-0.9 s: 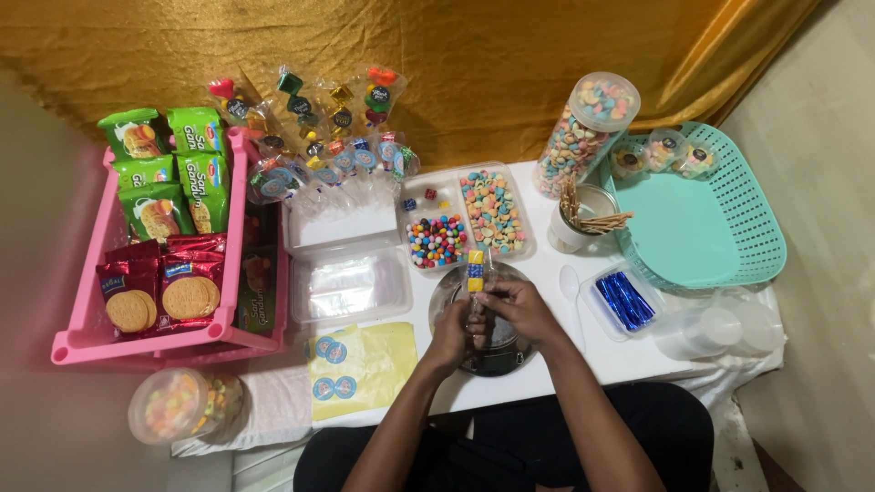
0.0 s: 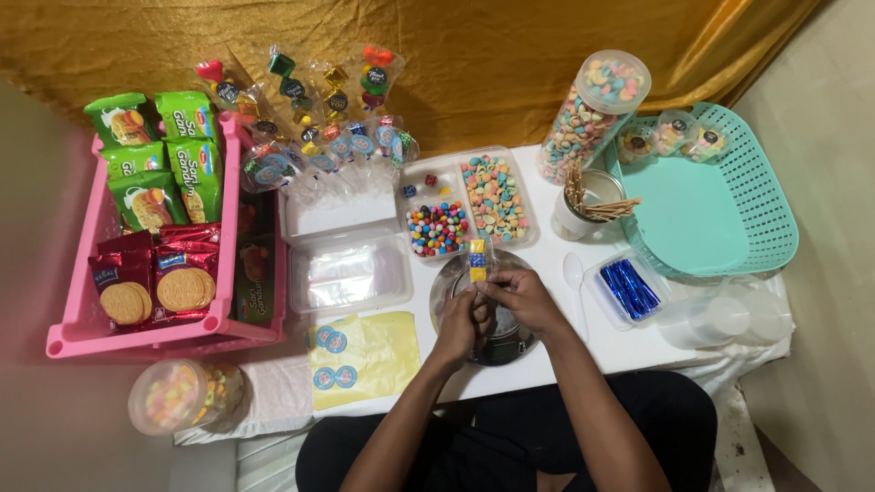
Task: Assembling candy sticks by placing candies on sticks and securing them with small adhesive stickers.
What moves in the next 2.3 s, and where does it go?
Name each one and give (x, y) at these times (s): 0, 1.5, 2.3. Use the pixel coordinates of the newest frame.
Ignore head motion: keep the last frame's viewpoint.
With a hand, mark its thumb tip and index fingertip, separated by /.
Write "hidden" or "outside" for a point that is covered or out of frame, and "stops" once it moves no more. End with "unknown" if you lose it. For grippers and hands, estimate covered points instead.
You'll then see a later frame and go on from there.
right hand: (478, 286)/(479, 285) (623, 296)/(626, 288) (634, 286)/(637, 293)

